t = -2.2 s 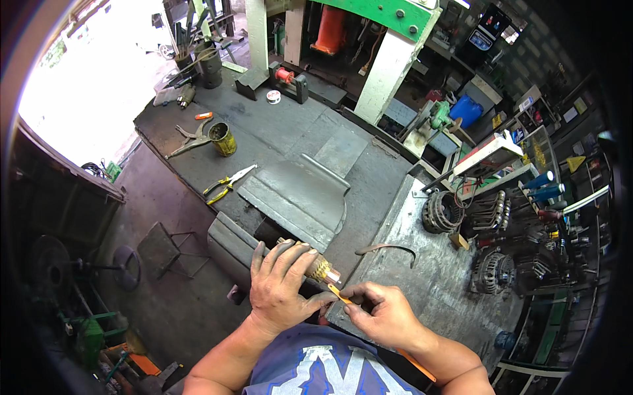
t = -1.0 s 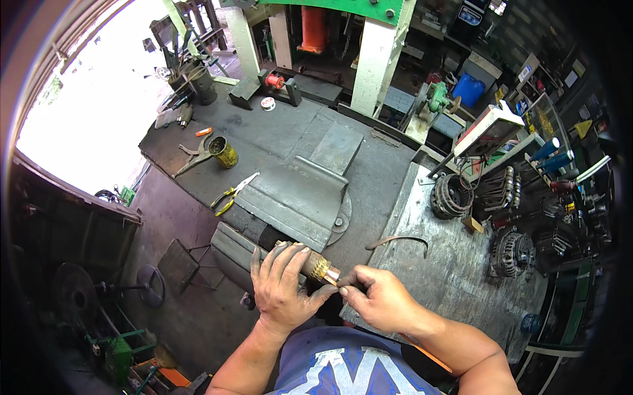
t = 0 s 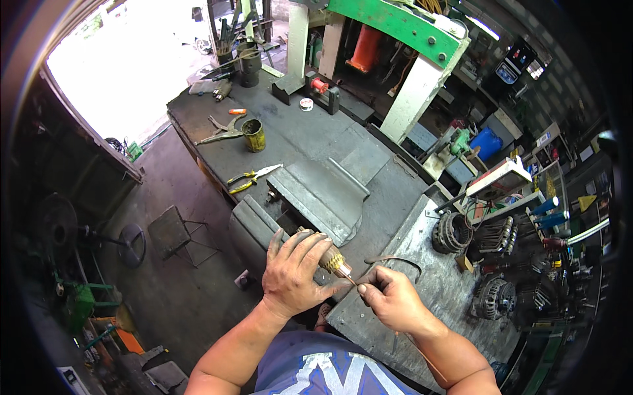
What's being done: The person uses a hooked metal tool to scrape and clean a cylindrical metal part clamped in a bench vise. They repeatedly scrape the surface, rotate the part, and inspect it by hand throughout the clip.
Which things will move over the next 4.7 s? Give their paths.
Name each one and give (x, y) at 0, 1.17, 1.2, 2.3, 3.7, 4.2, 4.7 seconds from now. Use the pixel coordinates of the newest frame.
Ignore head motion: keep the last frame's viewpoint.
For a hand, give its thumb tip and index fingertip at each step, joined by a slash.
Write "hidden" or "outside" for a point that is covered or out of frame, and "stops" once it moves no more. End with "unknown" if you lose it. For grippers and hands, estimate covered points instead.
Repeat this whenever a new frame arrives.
left hand: (346, 279)/(329, 239) (355, 280)/(324, 239) (355, 280)/(324, 239) (347, 281)/(318, 242) stops
right hand: (355, 286)/(362, 290) (359, 283)/(360, 288) (359, 282)/(360, 288) (349, 278)/(349, 282) stops

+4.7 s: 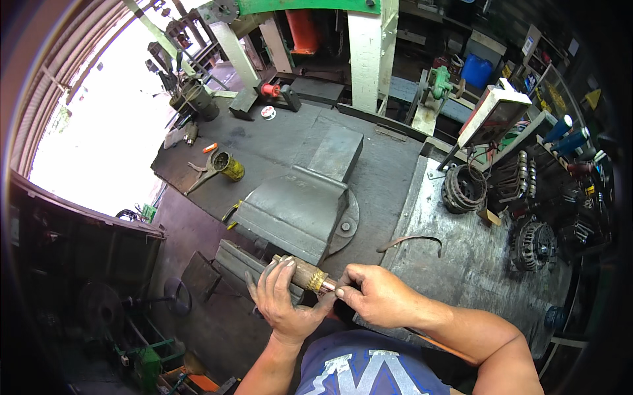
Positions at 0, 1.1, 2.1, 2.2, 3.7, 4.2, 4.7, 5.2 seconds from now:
orange hacksaw blade: (404, 328) (403, 329) (408, 325) (406, 326) (396, 326) (401, 326) (410, 324) (422, 324)
left hand: (340, 289)/(291, 263) (336, 288)/(291, 263) (338, 288)/(291, 263) (339, 288)/(291, 262) (336, 293)/(289, 264) (337, 291)/(291, 263) (343, 295)/(291, 265) (312, 320)/(286, 265)
right hand: (340, 292)/(348, 294) (341, 290)/(348, 294) (341, 289)/(346, 293) (341, 289)/(346, 292) (339, 286)/(344, 294) (339, 289)/(344, 293) (341, 286)/(346, 294) (370, 295)/(374, 299)

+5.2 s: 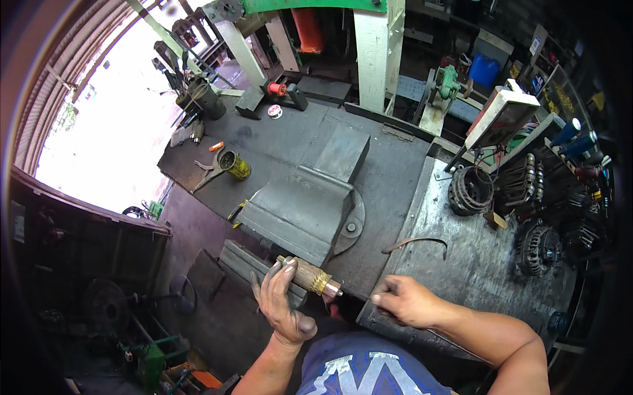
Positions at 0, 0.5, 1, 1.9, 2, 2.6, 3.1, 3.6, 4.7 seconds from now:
orange hacksaw blade: (425, 327) (425, 294) (449, 282) (449, 282) (449, 282) (449, 282) (449, 282) (449, 282) (443, 252)
metal vise handle: (260, 312) (260, 312) (260, 312) (271, 299) (272, 299) (255, 333) (271, 299) (275, 299) (262, 309)
left hand: (314, 322)/(290, 266) (297, 341)/(280, 277) (291, 321)/(283, 265) (289, 291)/(286, 283) (292, 290)/(290, 285) (245, 302)/(251, 317) (296, 292)/(295, 293) (297, 289)/(295, 281) (303, 329)/(295, 322)
right hand: (373, 297)/(377, 301) (422, 293)/(423, 282) (405, 282)/(410, 266) (317, 280)/(321, 273) (317, 280)/(322, 272) (313, 282)/(329, 264) (316, 284)/(332, 263) (318, 281)/(334, 259) (443, 257)/(443, 251)

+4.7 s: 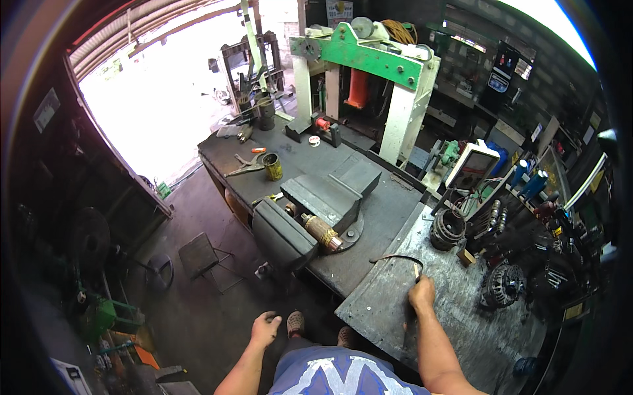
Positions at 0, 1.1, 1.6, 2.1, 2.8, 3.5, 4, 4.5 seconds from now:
orange hacksaw blade: (418, 279) (348, 282) (376, 297) (376, 291) (381, 293) (379, 292) (379, 293) (384, 301)
left hand: (279, 318)/(273, 313) (342, 276)/(335, 273) (343, 257)/(319, 224) stops
right hand: (418, 285)/(419, 281) (345, 292)/(345, 271) (350, 272)/(348, 259) (347, 264)/(342, 255) stops

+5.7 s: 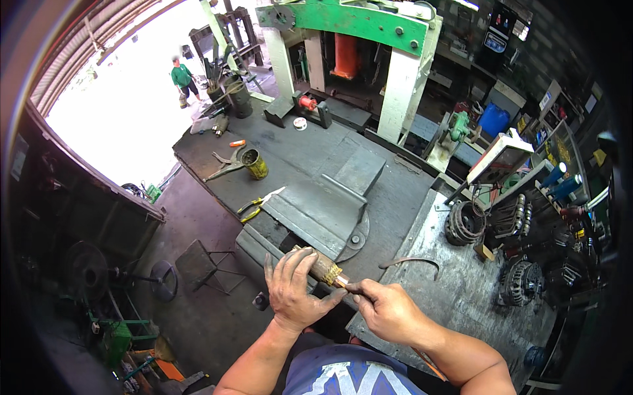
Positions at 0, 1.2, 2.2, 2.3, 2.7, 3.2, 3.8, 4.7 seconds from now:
orange hacksaw blade: (401, 336) (400, 327) (403, 332) (401, 330) (403, 327) (400, 323) (403, 327) (406, 328)

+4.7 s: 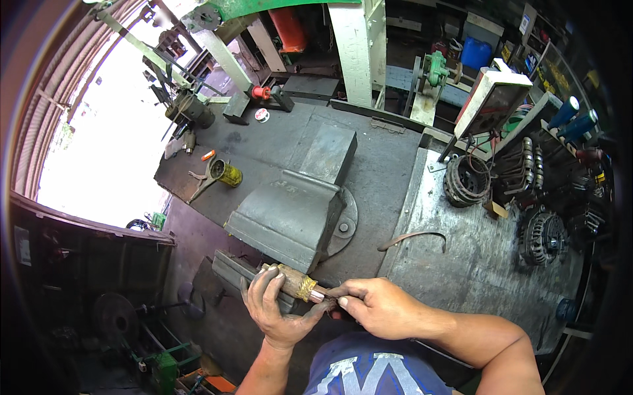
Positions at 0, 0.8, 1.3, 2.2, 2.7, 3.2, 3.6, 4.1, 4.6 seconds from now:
orange hacksaw blade: (404, 333) (416, 321) (408, 322) (407, 325) (402, 334) (410, 343) (374, 316) (444, 318) (447, 317)
left hand: (330, 300)/(283, 276) (330, 303)/(281, 276) (330, 303)/(282, 278) (329, 300)/(283, 278) (330, 299)/(283, 277) (315, 304)/(285, 281) (310, 308)/(286, 283) (261, 306)/(253, 291) (290, 294)/(286, 284)
right hand: (346, 303)/(335, 299) (349, 301)/(335, 302) (350, 305)/(336, 303) (348, 301)/(337, 299) (344, 302)/(333, 295) (394, 321)/(396, 307) (377, 320)/(381, 311) (423, 286)/(427, 274) (319, 269)/(312, 271)

